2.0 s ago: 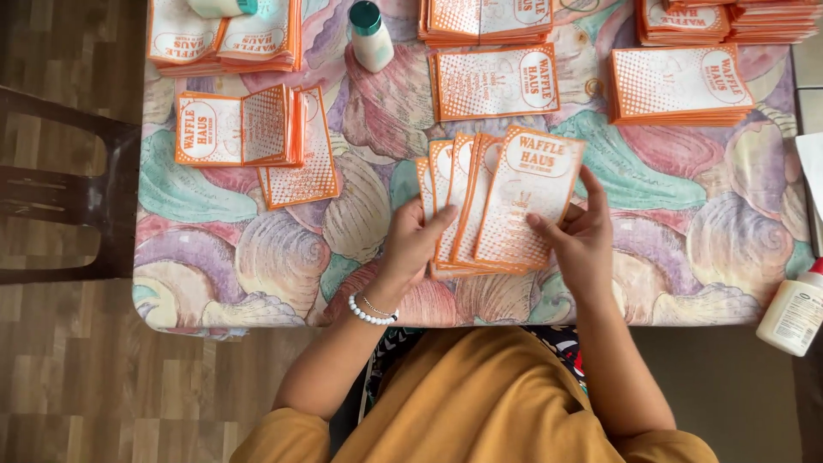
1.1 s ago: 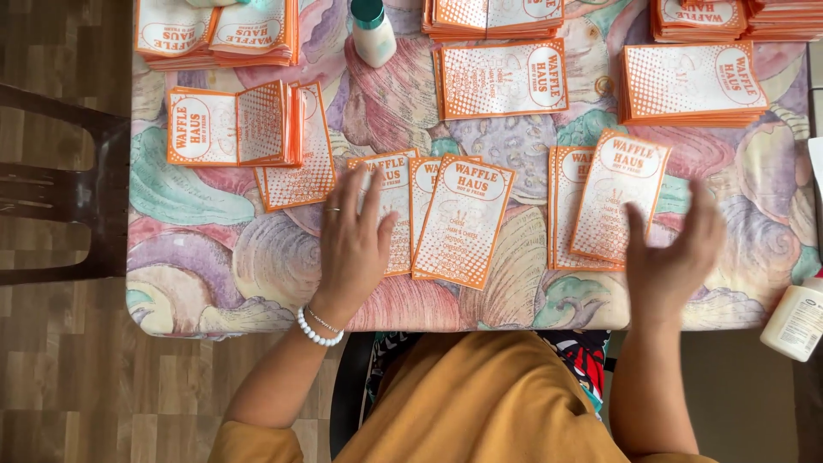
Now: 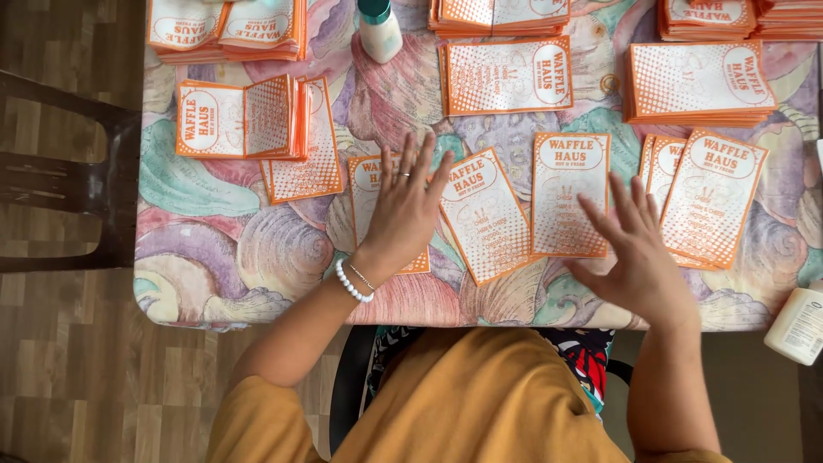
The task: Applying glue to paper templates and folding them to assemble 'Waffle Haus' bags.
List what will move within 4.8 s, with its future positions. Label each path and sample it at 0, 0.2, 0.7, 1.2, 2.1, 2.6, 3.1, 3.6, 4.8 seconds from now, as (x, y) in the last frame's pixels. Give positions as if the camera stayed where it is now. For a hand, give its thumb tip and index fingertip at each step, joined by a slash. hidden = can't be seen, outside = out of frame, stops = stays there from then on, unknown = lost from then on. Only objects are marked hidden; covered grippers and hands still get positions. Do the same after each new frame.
orange Waffle Haus paper template: (388, 213) (387, 213) (399, 205) stops
orange Waffle Haus paper template: (485, 216) (478, 215) (473, 204) stops
orange Waffle Haus paper template: (571, 194) (571, 194) (571, 194) (555, 195) (550, 183) (552, 193) stops
orange Waffle Haus paper template: hidden hidden hidden hidden (639, 192) (639, 192) (640, 186) (651, 174) (651, 174)
orange Waffle Haus paper template: hidden hidden hidden hidden (760, 197) (760, 197) (760, 197) (760, 197) (794, 244)
orange Waffle Haus paper template: (711, 198) (711, 198) (711, 198) (711, 198) (774, 191) (772, 196) (813, 188) (632, 129) (527, 77)
left hand: (428, 194)/(454, 149) (413, 213)/(411, 176) (404, 235)/(396, 191) (457, 259)/(468, 218) (613, 278)/(625, 229) (628, 277)/(642, 237) (666, 271)/(682, 227) (553, 140)/(563, 103) (724, 293)/(703, 261)
right hand: (569, 266)/(578, 197) (496, 278)/(493, 232) (484, 254)/(493, 218) (565, 229)/(581, 196) (683, 217)/(716, 187) (744, 207)/(806, 187) (813, 205)/outside (728, 212)/(773, 194) (743, 275)/(761, 297)

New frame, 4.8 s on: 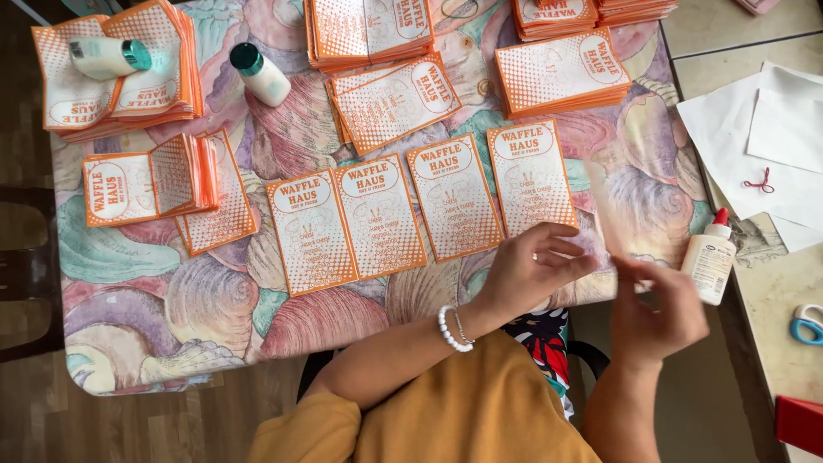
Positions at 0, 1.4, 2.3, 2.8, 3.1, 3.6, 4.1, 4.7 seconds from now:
orange Waffle Haus paper template: (604, 216) (583, 220) (600, 233) (594, 227) (596, 220) (603, 217) (609, 223) (599, 226)
banded stack of orange paper templates: (369, 27) (369, 27) (369, 27) (374, 22) (376, 21) outside (471, 1) (490, 18)
left hand: (593, 267)/(579, 240) (529, 261)/(500, 198) (430, 139)/(468, 91) (344, 78)/outside (351, 74)/outside outside outside (514, 265)/(541, 253)
right hand: (620, 246)/(635, 264) (672, 230)/(680, 234) (590, 267)/(606, 243) (597, 265)/(615, 246) (597, 260)/(613, 244) (603, 256)/(616, 241) (602, 257)/(618, 242) (697, 317)/(713, 253)

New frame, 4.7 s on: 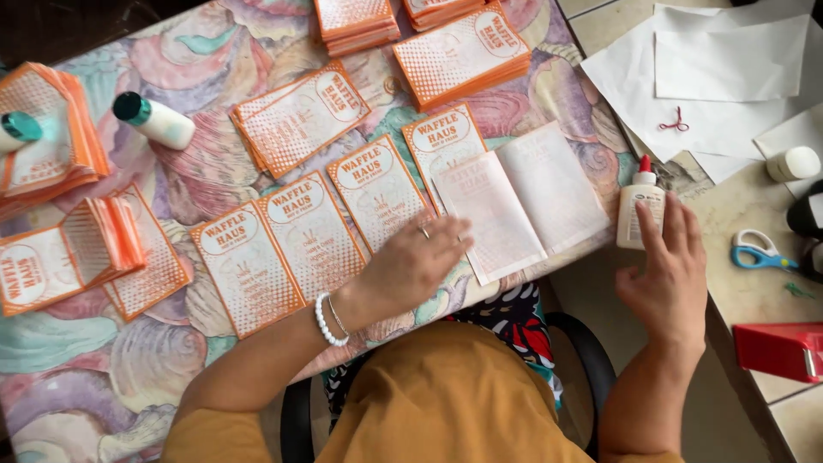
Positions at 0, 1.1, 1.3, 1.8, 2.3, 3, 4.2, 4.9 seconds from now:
orange Waffle Haus paper template: (521, 202) (512, 208) (510, 206) (506, 205) (505, 205) (504, 204) (503, 205) (509, 209)
white glue bottle with red nozzle: (640, 212) (590, 268) (549, 272) (535, 280) (544, 276) (535, 284) (584, 274) (650, 290)
left hand: (447, 259)/(472, 241) (463, 308)/(481, 283) (461, 307)/(480, 284) (457, 306)/(475, 280) (459, 304)/(475, 280) (460, 303)/(476, 278) (460, 304)/(472, 278) (465, 294)/(464, 275)
right hand: (642, 269)/(640, 204) (549, 278)/(628, 228) (508, 267)/(537, 251) (506, 269)/(529, 258) (522, 263)/(541, 264) (514, 270)/(546, 265) (573, 256)/(596, 255) (652, 276)/(692, 282)

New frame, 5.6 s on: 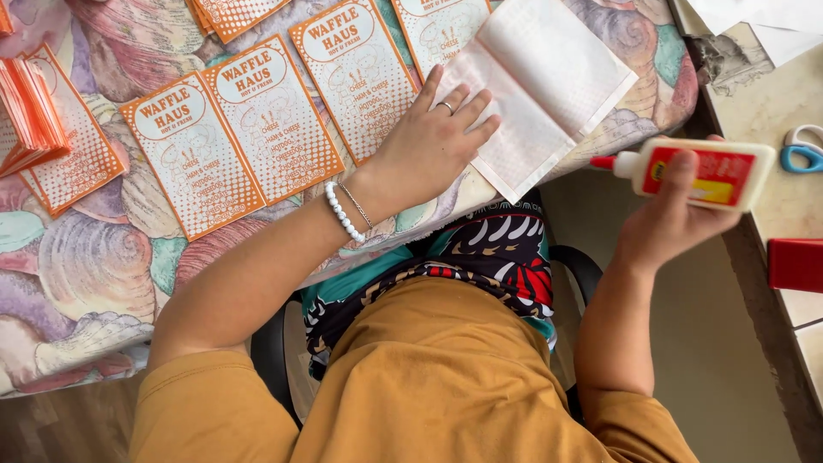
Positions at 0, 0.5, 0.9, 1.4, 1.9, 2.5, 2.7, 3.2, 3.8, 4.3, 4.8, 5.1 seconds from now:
orange Waffle Haus paper template: (530, 93) (532, 95) (493, 98) (487, 81) (463, 78) (463, 78) (463, 79) (461, 79) (463, 81) (465, 78) (481, 87) (479, 88)
white glue bottle with red nozzle: (697, 174) (661, 152) (748, 182) (680, 171) (539, 179) (545, 173) (524, 187) (533, 181) (528, 197) (567, 193) (550, 197) (566, 181)
left hand: (467, 145)/(494, 120) (474, 148)/(497, 120) (455, 140)/(488, 131) (454, 162)/(470, 140) (462, 172)/(465, 132) (458, 177)/(463, 131) (459, 179)/(463, 130) (456, 178)/(462, 130) (457, 180)/(459, 135) (455, 176)/(473, 153) (458, 181)/(476, 175) (458, 182)/(478, 172)
right hand: (688, 154)/(711, 150) (647, 131)/(671, 134) (754, 170)/(804, 173) (668, 151)/(704, 143) (517, 166)/(545, 152) (525, 158)/(552, 148) (502, 169)/(532, 161) (512, 164)/(545, 156) (508, 181)/(545, 167) (553, 181)/(604, 177) (529, 181)/(569, 170) (548, 165)/(588, 158)

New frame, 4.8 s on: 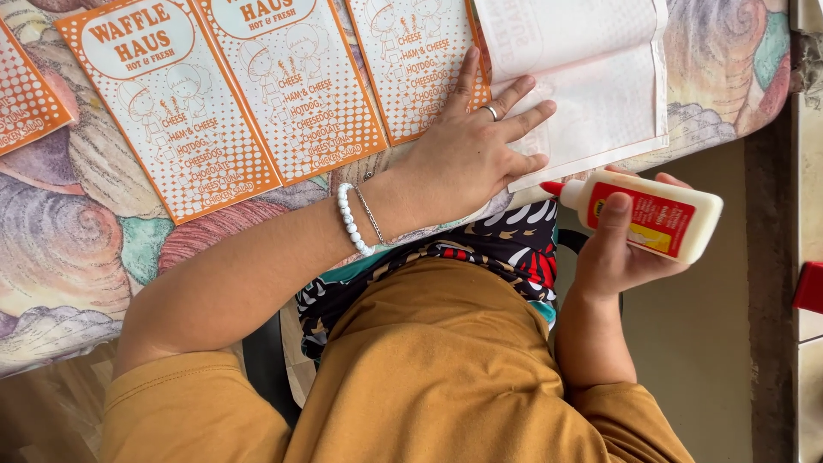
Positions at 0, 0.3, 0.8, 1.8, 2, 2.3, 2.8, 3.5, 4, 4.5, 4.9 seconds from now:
orange Waffle Haus paper template: (576, 62) (573, 62) (573, 60) (575, 62) (574, 63) (574, 61) (570, 67) (579, 66) (594, 69) (571, 60) (742, 146)
white glue bottle with red nozzle: (646, 215) (667, 198) (683, 196) (712, 187) (711, 190) (718, 191) (735, 183) (776, 183) outside (754, 123) (749, 136)
left hand: (524, 174)/(543, 168) (524, 176)/(545, 165) (524, 171)/(545, 165) (523, 176)/(541, 167) (531, 174)/(543, 170) (527, 174)/(542, 169) (526, 176)/(541, 168) (533, 174)/(543, 172) (532, 165)/(554, 159) (528, 35)/outside (660, 122)/(680, 129)
right hand: (626, 194)/(671, 185) (650, 176)/(700, 175) (669, 172)/(725, 177) (700, 162)/(745, 165) (693, 168)/(742, 168) (701, 170)/(765, 177) (716, 163)/(792, 185) (764, 158)/(803, 164) outside/(808, 153) (736, 141)/(802, 141) (683, 229)/(717, 204)

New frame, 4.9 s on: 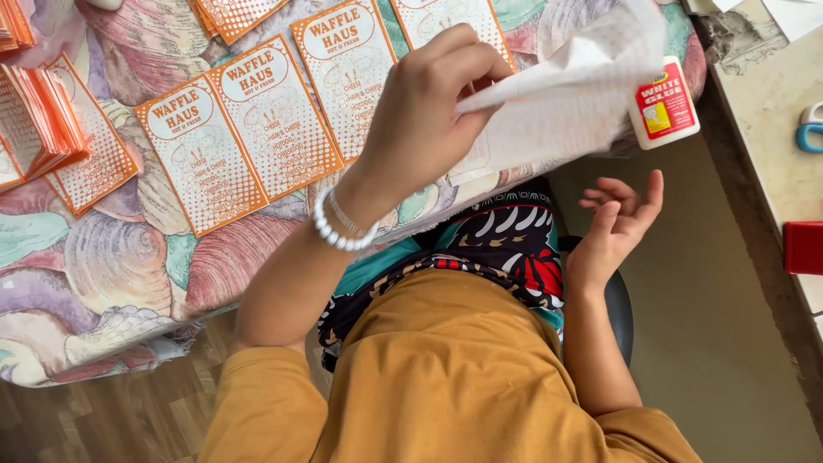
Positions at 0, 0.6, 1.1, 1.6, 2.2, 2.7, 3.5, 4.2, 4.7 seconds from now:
orange Waffle Haus paper template: (559, 96) (478, 140) (481, 164) (477, 237) (473, 243) (460, 240) (389, 236) (381, 237) (393, 241)
left hand: (498, 92)/(502, 92) (389, 166)/(361, 138) (489, 279)/(450, 210) (437, 212)/(424, 197) (425, 213)/(420, 204) (412, 215)/(407, 209) (376, 237)/(381, 233) (327, 220)/(326, 213) (380, 223)/(369, 196)
right hand: (622, 198)/(661, 174) (547, 221)/(548, 124) (486, 180)/(540, 131) (522, 221)/(617, 154) (538, 212)/(634, 165) (531, 210)/(598, 154) (402, 232)/(412, 230) (455, 244)/(489, 147) (407, 214)/(424, 126)

